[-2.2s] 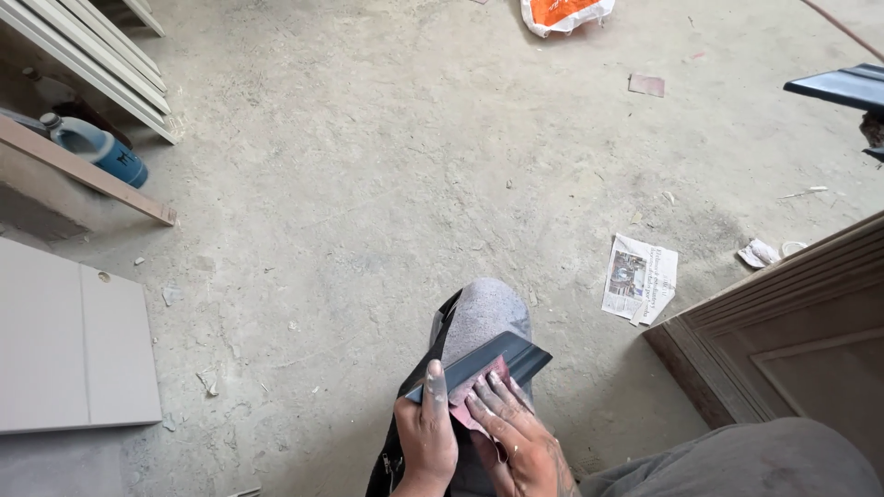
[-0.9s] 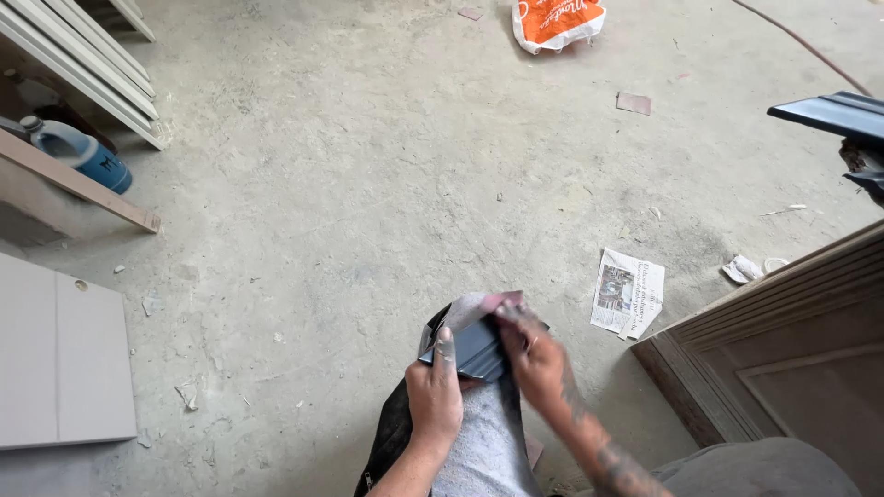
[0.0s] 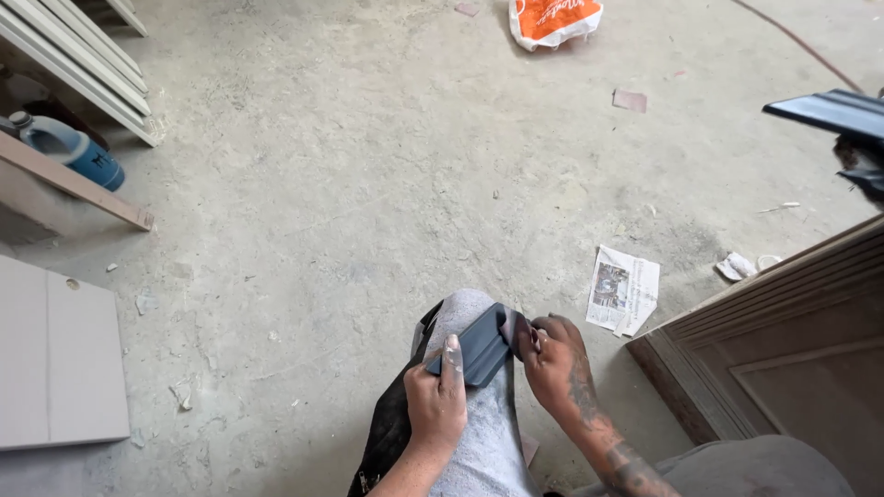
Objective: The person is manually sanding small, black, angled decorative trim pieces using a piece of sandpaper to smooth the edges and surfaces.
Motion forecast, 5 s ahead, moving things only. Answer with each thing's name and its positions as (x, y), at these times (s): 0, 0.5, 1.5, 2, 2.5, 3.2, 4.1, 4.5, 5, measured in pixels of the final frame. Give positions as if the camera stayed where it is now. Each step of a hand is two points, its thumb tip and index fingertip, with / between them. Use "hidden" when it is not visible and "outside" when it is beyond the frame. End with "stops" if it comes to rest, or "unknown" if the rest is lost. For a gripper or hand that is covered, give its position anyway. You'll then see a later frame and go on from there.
black angled trim piece: (477, 348) (470, 342) (479, 343) (478, 334) (476, 330) (472, 339) (476, 327) stops
maroon sandpaper piece: (517, 333) (538, 327) (550, 327) (512, 355) (509, 352) (587, 313) (496, 366) (494, 362) (494, 355)
left hand: (453, 342)/(448, 391) (442, 332)/(436, 389) (452, 326)/(452, 383) (452, 330)/(453, 382) (445, 330)/(467, 325) (424, 331)/(432, 381) (442, 323)/(425, 365) (437, 323)/(424, 367) (433, 327)/(438, 347)
right hand: (521, 332)/(522, 340) (525, 353)/(521, 332) (525, 345)/(520, 334) (497, 379)/(475, 366) (513, 391)/(479, 363) (563, 334)/(567, 314) (474, 391)/(460, 374) (475, 393)/(462, 371) (476, 386)/(466, 371)

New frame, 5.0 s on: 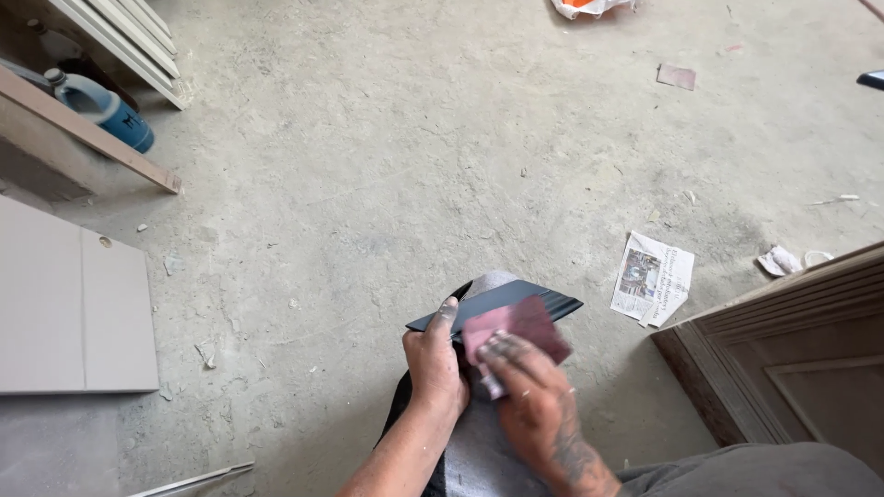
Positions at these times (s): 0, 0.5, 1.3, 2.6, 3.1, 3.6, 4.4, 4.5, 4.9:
black angled trim piece: (493, 304) (488, 312) (513, 299) (496, 315) (490, 321) (489, 323) (502, 318) (493, 327) (496, 319)
maroon sandpaper piece: (514, 335) (562, 317) (492, 339) (687, 283) (598, 310) (592, 313) (532, 344) (556, 334) (535, 338)
left hand: (453, 302)/(456, 323) (452, 296)/(462, 309) (454, 303)/(453, 297) (446, 296)/(455, 306) (449, 305)/(459, 320) (456, 303)/(468, 322) (461, 311)/(453, 330) (464, 314)/(455, 330) (459, 309)/(458, 321)
right hand: (493, 365)/(484, 350) (549, 337)/(533, 326) (485, 392)/(459, 367) (668, 313)/(671, 287) (572, 335)/(575, 301) (568, 336)/(568, 305) (522, 372)/(508, 350) (531, 365)/(524, 334) (508, 375)/(496, 342)

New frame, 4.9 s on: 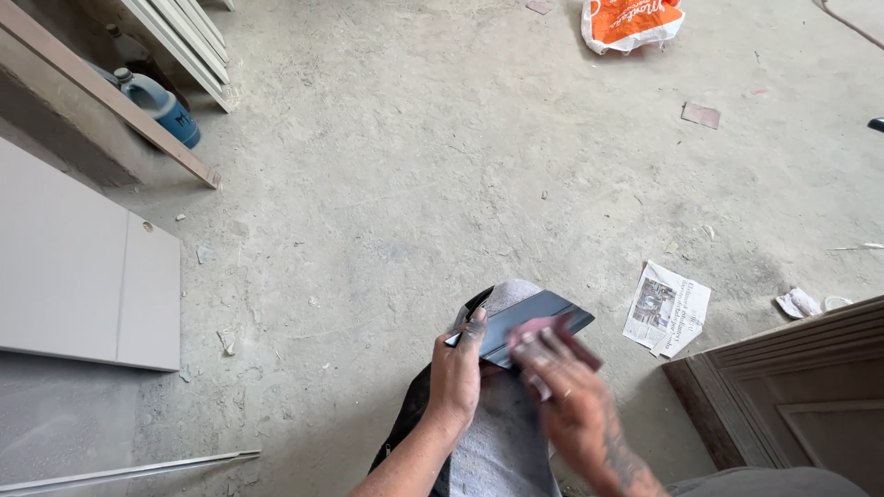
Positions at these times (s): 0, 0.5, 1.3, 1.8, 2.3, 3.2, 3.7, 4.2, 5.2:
black angled trim piece: (514, 324) (520, 323) (569, 318) (523, 334) (566, 321) (516, 327) (525, 372) (497, 345) (509, 327)
maroon sandpaper piece: (551, 344) (621, 322) (533, 316) (583, 310) (522, 313) (553, 313) (586, 354) (617, 343) (521, 345)
left hand: (481, 311)/(477, 325) (485, 302)/(496, 317) (485, 294)/(517, 328) (481, 296)/(517, 333) (474, 294)/(520, 313) (460, 287)/(495, 322) (538, 234)/(523, 288) (493, 373)/(480, 377) (496, 375)/(476, 381)
right hand: (522, 377)/(514, 344) (592, 345)/(592, 308) (506, 346)/(498, 318) (554, 320)/(548, 297) (491, 357)/(484, 316) (540, 339)/(521, 309) (553, 370)/(546, 340) (624, 360)/(615, 363) (510, 391)/(505, 349)

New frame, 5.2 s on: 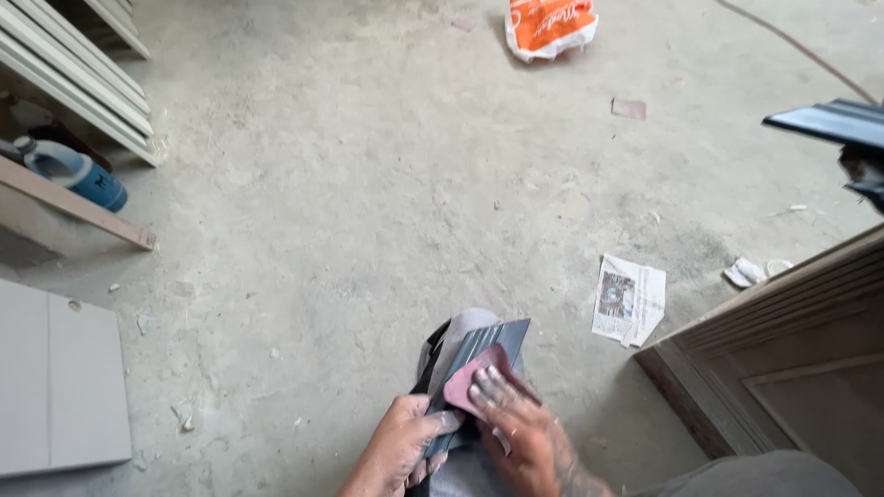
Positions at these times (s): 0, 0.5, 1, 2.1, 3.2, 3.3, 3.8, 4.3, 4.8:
black angled trim piece: (470, 363) (470, 381) (479, 377) (474, 379) (465, 387) (463, 373) (467, 378) (466, 387) (459, 382)
maroon sandpaper piece: (485, 380) (528, 326) (561, 306) (541, 398) (500, 393) (464, 438) (480, 426) (504, 412) (496, 396)
left hand: (463, 416)/(443, 428) (468, 407)/(450, 417) (471, 406)/(462, 417) (409, 384)/(434, 392) (438, 378)/(436, 427) (433, 383)/(406, 424) (433, 380)/(437, 417) (426, 375)/(443, 394) (428, 368)/(427, 412)
right hand: (480, 430)/(468, 387) (522, 332)/(491, 338) (551, 319)/(545, 295) (525, 407)/(524, 393) (463, 404)/(470, 392) (423, 440)/(434, 423) (443, 442)/(445, 417) (503, 401)/(482, 391) (474, 398)/(470, 382)

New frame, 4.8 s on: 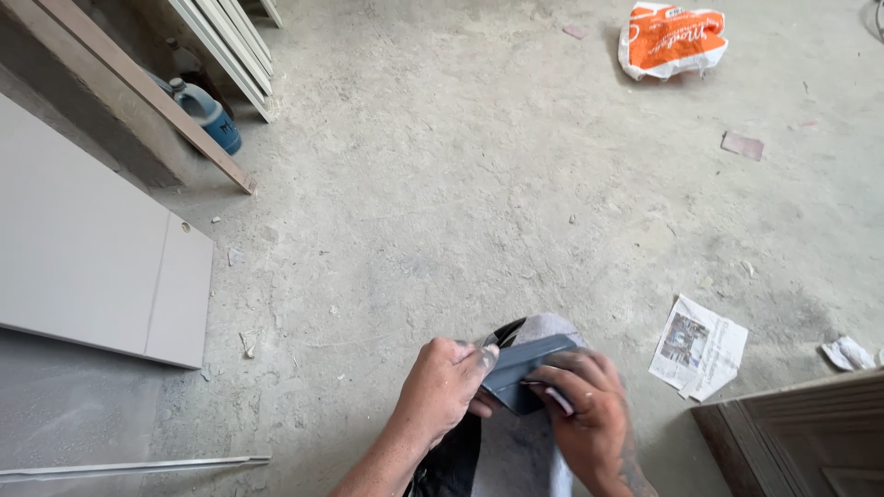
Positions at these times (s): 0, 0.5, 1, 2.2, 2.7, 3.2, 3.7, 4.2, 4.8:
black angled trim piece: (524, 367) (524, 365) (523, 370) (529, 371) (525, 355) (504, 383) (583, 374) (501, 390) (533, 380)
maroon sandpaper piece: (554, 392) (547, 395) (625, 360) (639, 362) (514, 401) (530, 380) (497, 399) (519, 378) (635, 352)
left hand: (496, 346)/(487, 387) (491, 347)/(468, 385) (470, 344)/(481, 364) (481, 346)/(493, 368) (492, 344)/(469, 378) (493, 353)/(469, 385) (484, 350)/(471, 383) (490, 352)/(471, 383) (481, 357)/(493, 373)
right hand: (531, 388)/(531, 372) (538, 381)/(531, 369) (615, 355)/(618, 345) (623, 361)/(626, 346) (498, 383)/(494, 377) (512, 369)/(511, 362) (475, 377)/(476, 372) (502, 370)/(498, 361) (618, 352)/(625, 345)

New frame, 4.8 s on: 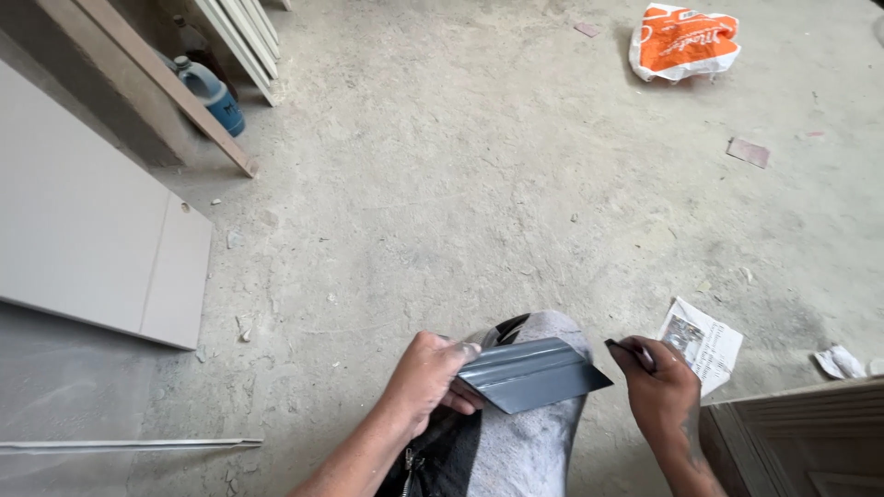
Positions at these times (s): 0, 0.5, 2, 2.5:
black angled trim piece: (530, 374) (531, 374) (543, 398) (538, 386)
maroon sandpaper piece: (633, 352) (549, 406) (592, 362) (589, 340)
left hand: (479, 349)/(490, 366) (491, 356)/(500, 371) (512, 400)/(523, 430) (504, 386)/(518, 415)
right hand: (615, 351)/(623, 344) (530, 395)/(539, 374) (568, 367)/(572, 352) (571, 345)/(571, 351)

